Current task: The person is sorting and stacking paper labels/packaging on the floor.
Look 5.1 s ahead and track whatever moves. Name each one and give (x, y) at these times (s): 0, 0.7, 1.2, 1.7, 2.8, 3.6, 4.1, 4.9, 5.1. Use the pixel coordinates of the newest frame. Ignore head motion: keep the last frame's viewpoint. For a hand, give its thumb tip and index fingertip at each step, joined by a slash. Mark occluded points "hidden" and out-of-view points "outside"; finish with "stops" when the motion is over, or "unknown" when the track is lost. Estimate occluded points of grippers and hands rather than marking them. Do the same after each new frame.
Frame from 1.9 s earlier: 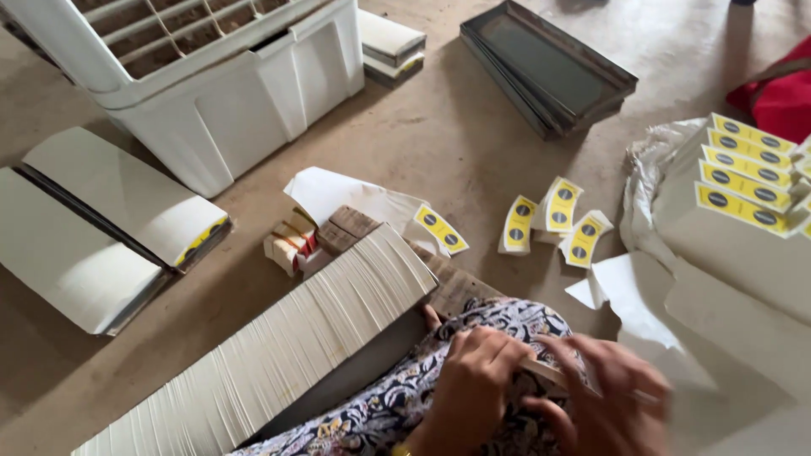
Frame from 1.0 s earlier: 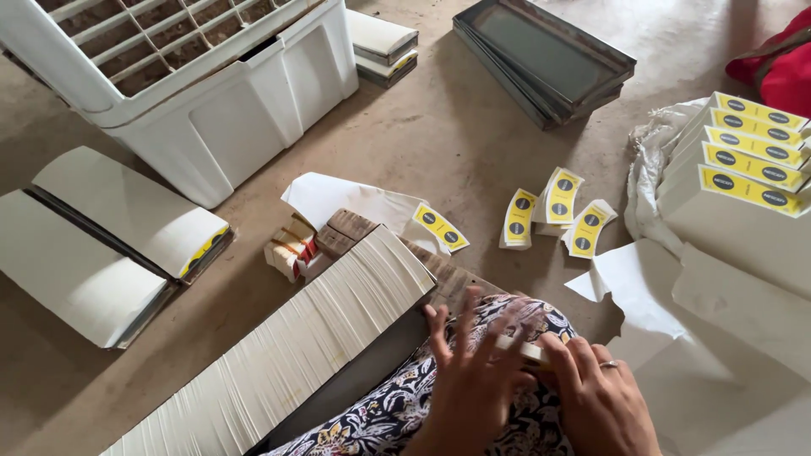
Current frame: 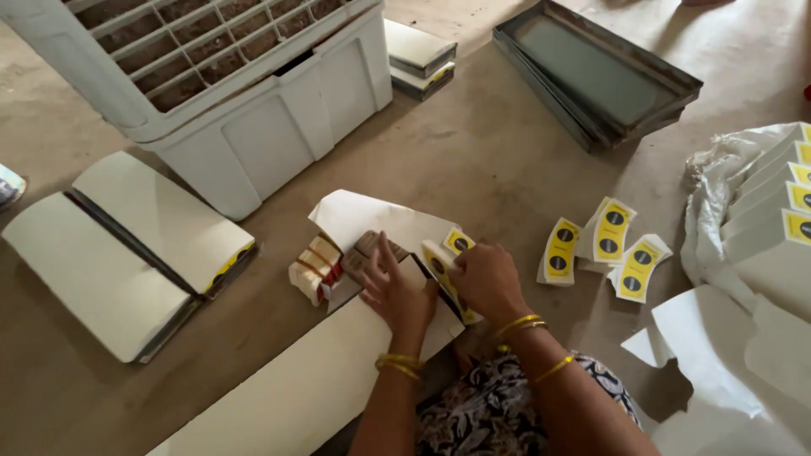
stack of yellow labels: (446, 279) (439, 281) outside outside outside (548, 373) (442, 278) (437, 287) (437, 289)
left hand: (442, 276)/(379, 236) (434, 280)/(372, 240) (513, 435)/(525, 414) outside (577, 445)/(595, 427) (500, 342)/(513, 329) (435, 269)/(364, 232) (426, 276)/(355, 235) (427, 274)/(357, 234)
right hand: (454, 270)/(457, 264) (439, 269)/(444, 258) outside outside outside (566, 371)/(563, 350) (444, 258)/(444, 255) (434, 275)/(439, 273) (430, 276)/(436, 273)

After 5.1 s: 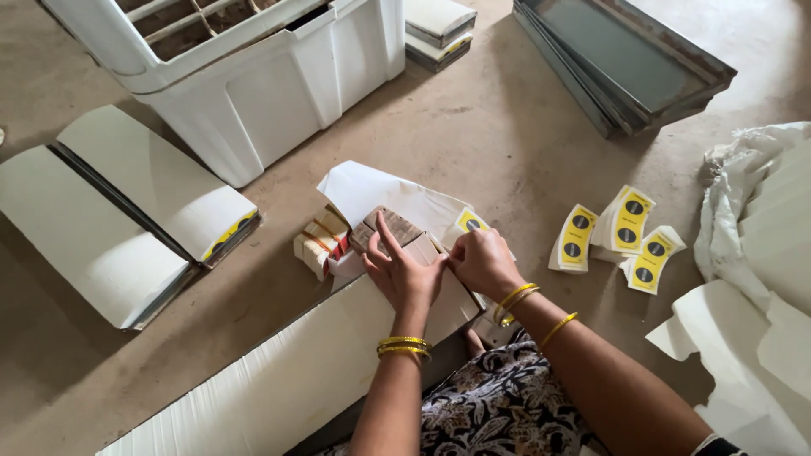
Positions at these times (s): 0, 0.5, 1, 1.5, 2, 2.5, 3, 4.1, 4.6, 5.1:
stack of yellow labels: hidden hidden hidden hidden hidden outside outside (594, 428) (593, 418) (603, 425)
left hand: (446, 258)/(376, 213) (444, 258)/(375, 214) (453, 266)/(414, 214) (421, 236)/(431, 230) (443, 238)/(430, 230) outside outside outside outside outside
right hand: (450, 260)/(456, 257) (452, 262)/(458, 262) (476, 288)/(472, 280) (466, 265)/(471, 265) (464, 261)/(467, 259) (656, 372)/(648, 334) outside outside outside outside

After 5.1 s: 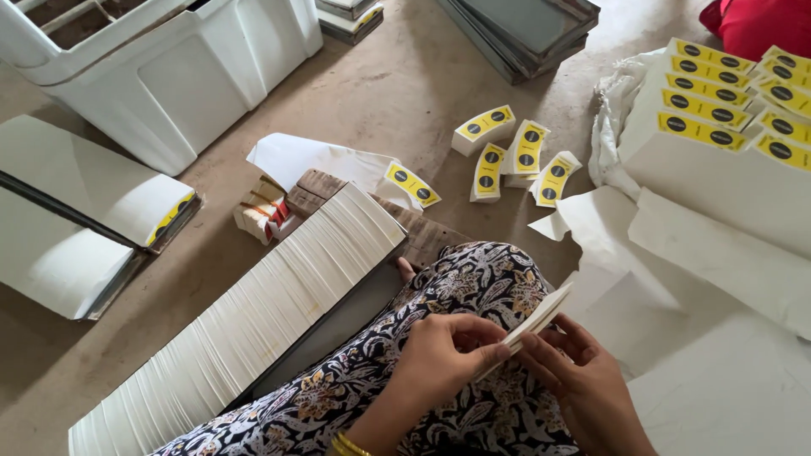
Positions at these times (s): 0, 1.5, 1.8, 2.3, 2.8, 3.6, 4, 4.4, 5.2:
stack of yellow labels: (535, 322) (512, 326) (515, 326) (486, 292) (383, 190) (379, 204) (379, 206) (380, 210) hidden
left hand: (504, 347)/(500, 335) (471, 347)/(476, 311) (505, 347)/(485, 290) (446, 275)/(458, 257) (376, 192)/(320, 153) (371, 190)/(305, 162) (368, 199)/(294, 166) (367, 199)/(295, 168) (373, 239)/(364, 221)
right hand: (537, 339)/(539, 315) (539, 347)/(540, 322) (539, 347)/(541, 315) (507, 282)/(495, 264) (382, 171)/(382, 168) (370, 194)/(374, 191) (378, 202)/(383, 200) (376, 206)/(381, 201) (403, 243)/(404, 236)

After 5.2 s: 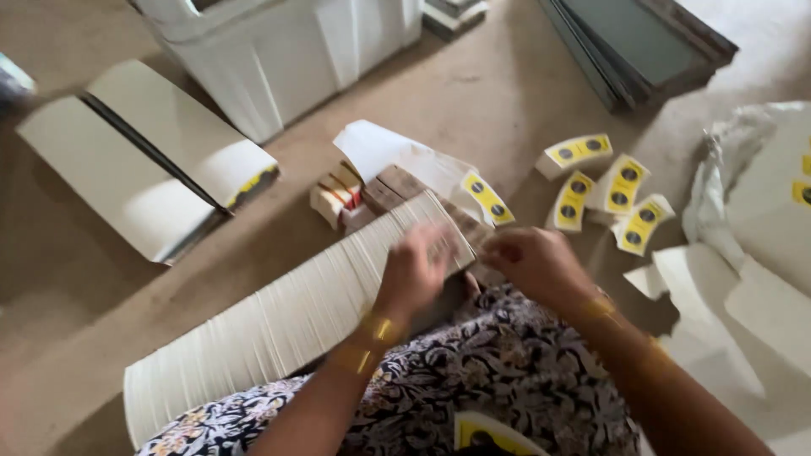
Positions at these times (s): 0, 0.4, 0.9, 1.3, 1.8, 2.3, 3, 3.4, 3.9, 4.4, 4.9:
stack of yellow labels: (497, 436) outside (573, 384) (569, 370) (587, 372) (525, 201) (468, 188) (473, 207) stops
left hand: (455, 248)/(448, 227) outside/(517, 430) (579, 390)/(567, 344) (552, 378)/(536, 316) (553, 355)/(574, 351) (449, 217)/(426, 175) (469, 178)/(404, 146) (461, 187)/(407, 147) (464, 174)/(400, 141) (461, 177)/(400, 142) (457, 185)/(402, 144)
right hand: (484, 258)/(484, 251) outside/(568, 443) (618, 404)/(611, 370) (599, 392)/(596, 348) (610, 382)/(600, 346) (528, 186)/(530, 179) (468, 181)/(469, 177) (462, 201)/(467, 197) (455, 183)/(461, 181) (452, 187)/(459, 186) (454, 192)/(464, 185)

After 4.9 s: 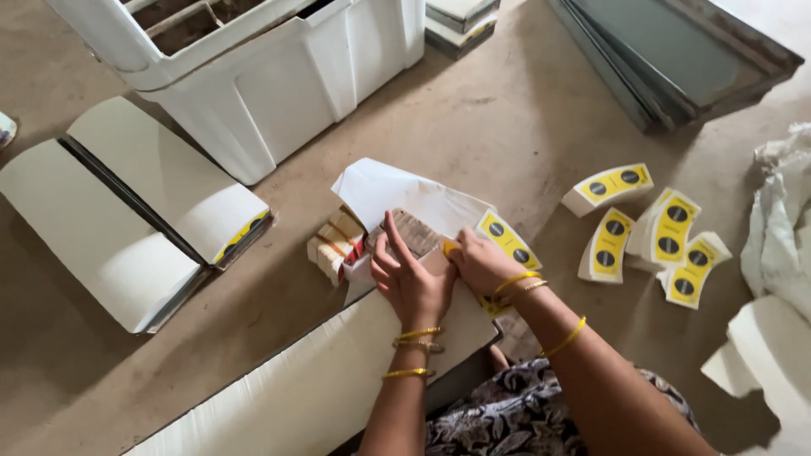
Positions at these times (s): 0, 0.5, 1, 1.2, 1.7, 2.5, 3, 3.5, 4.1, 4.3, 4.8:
stack of yellow labels: (471, 276) (469, 280) (466, 282) (463, 285) (463, 289) (464, 294) (462, 290) (464, 297) (465, 291) (466, 284) hidden
left hand: (454, 263)/(385, 221) (452, 271)/(375, 222) (450, 273)/(377, 222) (451, 272)/(378, 222) (450, 270)/(378, 222) (450, 268)/(381, 224) (449, 272)/(382, 224) (448, 272)/(378, 224) (436, 281)/(395, 239) (432, 279)/(397, 238) (353, 257)/(324, 231)
right hand: (452, 259)/(463, 250) (484, 303)/(493, 280) (483, 304)/(495, 290) (489, 312)/(498, 316) (491, 317)/(493, 306) (460, 280)/(469, 277) (488, 317)/(489, 311) (485, 317)/(488, 316) (459, 271)/(466, 263) (460, 268)/(467, 262) (472, 240)/(474, 247)

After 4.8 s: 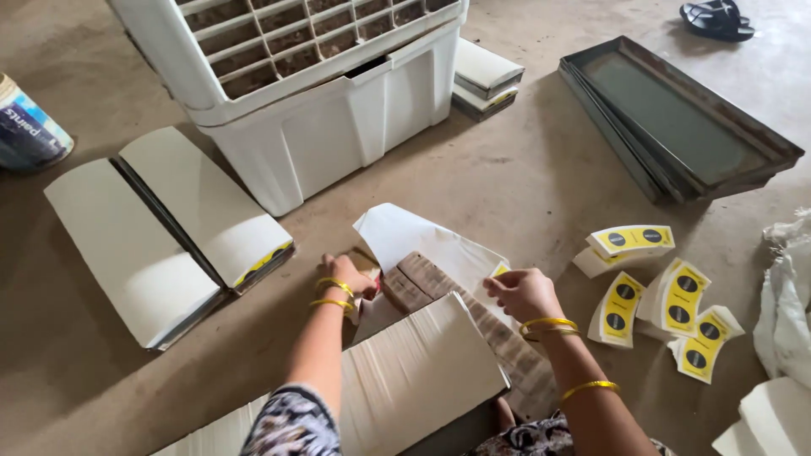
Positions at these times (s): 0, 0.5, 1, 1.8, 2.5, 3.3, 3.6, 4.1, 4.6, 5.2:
rubber-banded label bundle: (362, 276) (438, 378) (469, 294) (526, 368) (316, 312) (302, 320) stops
long metal tray packed with labels: (355, 405) (355, 405) (355, 405) (355, 405) (355, 405) (318, 407) outside outside outside (282, 432)
wooden block: (482, 327) (482, 327) (482, 327) (482, 327) (482, 327) (509, 338) (531, 317) (509, 336) (510, 299) (510, 299)
left hand: (372, 284)/(348, 258) (439, 439)/(437, 370) (471, 307)/(456, 254) (519, 392)/(512, 368) (330, 304)/(317, 270) (469, 324)/(451, 325) (441, 323)/(461, 317) (442, 432)/(436, 431) outside outside
right hand: (488, 276)/(489, 283) (513, 259)/(515, 262) (530, 258)/(526, 260) (539, 251)/(531, 252) (495, 318)/(495, 295) (476, 327)/(485, 268) (487, 292)/(523, 241) (512, 347)/(477, 298) (416, 374)/(421, 327) (414, 333)/(451, 318)

